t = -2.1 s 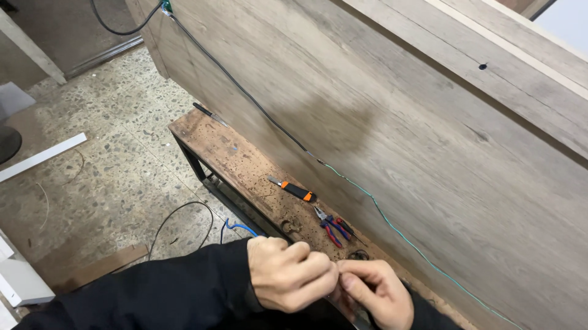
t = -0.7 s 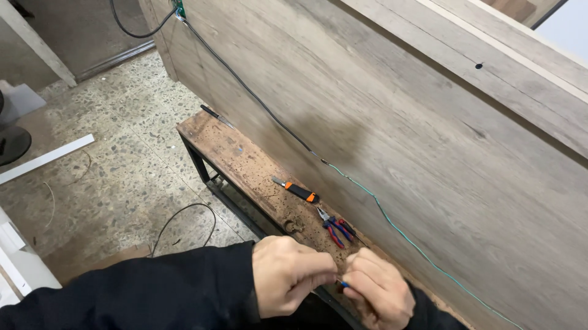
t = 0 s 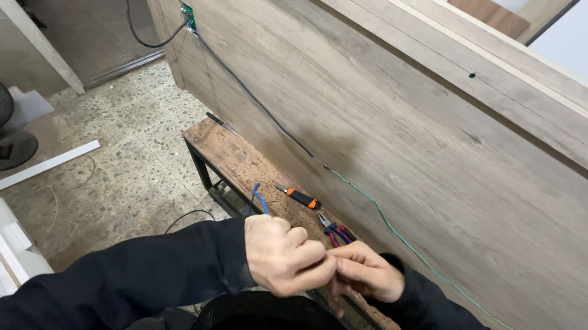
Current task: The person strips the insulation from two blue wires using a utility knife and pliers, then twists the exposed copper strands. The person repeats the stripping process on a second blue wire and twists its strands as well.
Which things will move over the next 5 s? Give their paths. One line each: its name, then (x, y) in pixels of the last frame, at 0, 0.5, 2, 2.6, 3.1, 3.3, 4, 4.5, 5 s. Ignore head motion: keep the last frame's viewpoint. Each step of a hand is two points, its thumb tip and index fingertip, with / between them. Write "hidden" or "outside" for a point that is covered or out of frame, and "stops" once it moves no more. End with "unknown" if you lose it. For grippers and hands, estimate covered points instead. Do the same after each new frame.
blue wire: (263, 204) (335, 259) (277, 258) (311, 269) (284, 275) (289, 255) (287, 209) (289, 208) (327, 180)
long black cable: (256, 101) (256, 101) (256, 101) (256, 101) (248, 88) (244, 83) (248, 60) stops
left hand: (310, 268)/(328, 252) (318, 266)/(332, 253) (274, 209)/(282, 210) (307, 264)/(310, 261) (315, 176)/(321, 169) (315, 175)/(320, 172) (321, 164)/(324, 162) (323, 168)/(331, 165) (326, 170)/(327, 170)
right hand: (342, 258)/(325, 282) (335, 259)/(339, 255) (283, 296)/(280, 306) (306, 284)/(296, 278) (322, 238)/(317, 230) (324, 214)/(323, 209) (323, 184)/(324, 182) (328, 178)/(327, 179) (326, 168)/(333, 169)

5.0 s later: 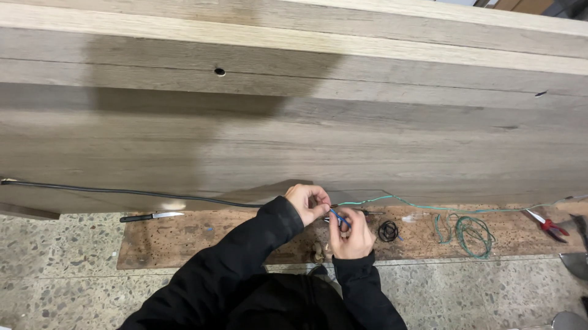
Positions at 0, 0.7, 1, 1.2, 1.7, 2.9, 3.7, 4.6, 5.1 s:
blue wire: (341, 220) (338, 212) (339, 211) (340, 274) (343, 276) (348, 273) (353, 271) (348, 225) (348, 225)
long black cable: (147, 192) (149, 188) (149, 191) (151, 190) (155, 187) (156, 188) (153, 184) stops
left hand: (327, 207)/(326, 204) (327, 204)/(327, 201) (329, 201)/(329, 198) (331, 198)/(332, 197) (329, 200)/(331, 201) (332, 203)/(330, 210) (325, 216)/(323, 211) (321, 218)/(320, 213) (326, 218)/(318, 215)

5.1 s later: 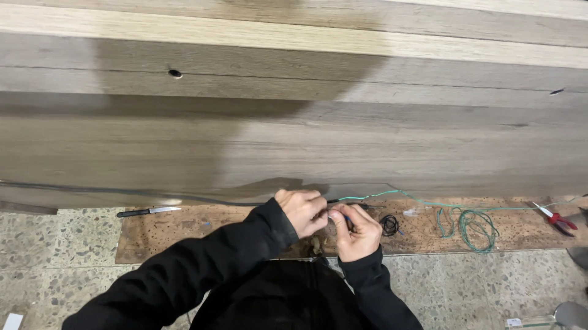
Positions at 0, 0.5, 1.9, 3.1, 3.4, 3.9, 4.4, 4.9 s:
blue wire: (348, 223) (362, 213) (342, 238) (335, 230) (334, 229) (335, 226) (334, 235) (338, 227)
left hand: (325, 215)/(318, 212) (314, 219)/(318, 216) (321, 214)/(319, 211) (315, 218)/(316, 215) (314, 218)/(316, 214) (315, 221)/(315, 218) (316, 221)/(315, 217) (321, 216)/(327, 188)
right hand: (332, 211)/(336, 206) (324, 217)/(328, 210) (329, 216)/(333, 212) (319, 218)/(321, 213) (317, 221)/(321, 218) (322, 225)/(323, 226) (330, 219)/(325, 230) (327, 220)/(329, 201)

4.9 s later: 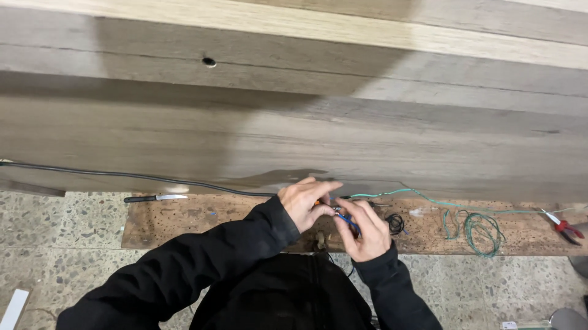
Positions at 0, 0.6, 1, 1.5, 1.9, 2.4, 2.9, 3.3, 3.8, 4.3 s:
blue wire: (350, 225) (352, 224) (350, 270) (356, 220) (355, 266) (363, 229) (360, 223) (348, 224) (321, 228) (321, 228)
black electrical tape roll: (321, 239) (321, 239) (321, 239) (321, 239) (321, 239) (321, 239) (333, 241) (321, 249) (382, 294) outside
long black cable: (152, 178) (150, 179) (150, 182) (152, 180) (151, 177) (164, 180) (169, 177) (165, 178) (163, 171) (163, 171)
left hand: (332, 212)/(339, 185) (332, 211)/(331, 206) (330, 209)/(330, 207) (333, 208)/(333, 207) (334, 210)/(339, 201) (334, 211)/(343, 202) (327, 202)/(332, 195) (317, 199)/(323, 193) (342, 264)/(341, 245) outside/(410, 305)
right hand: (338, 217)/(341, 198) (336, 214)/(339, 207) (340, 214)/(339, 213) (340, 211)/(351, 206) (345, 209)/(352, 207) (358, 228)/(365, 219) (320, 256)/(325, 253) (314, 257)/(317, 249) (353, 286)/(356, 282) (402, 329)/(405, 323)

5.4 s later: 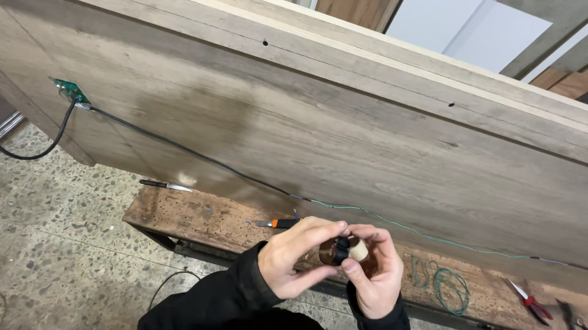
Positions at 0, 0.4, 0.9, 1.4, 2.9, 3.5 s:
black electrical tape roll: (341, 250) (344, 246) (344, 264) (345, 274) (327, 269) (346, 262)
left hand: (332, 274)/(341, 225) (335, 263)/(342, 235) (336, 276)/(341, 246) (332, 272)/(338, 261) (317, 255)/(320, 249) (321, 256)/(323, 244)
right hand: (346, 261)/(358, 232) (343, 262)/(362, 248) (353, 256)/(354, 246) (347, 254)/(352, 249) (329, 261)/(333, 258) (353, 259)/(358, 259)

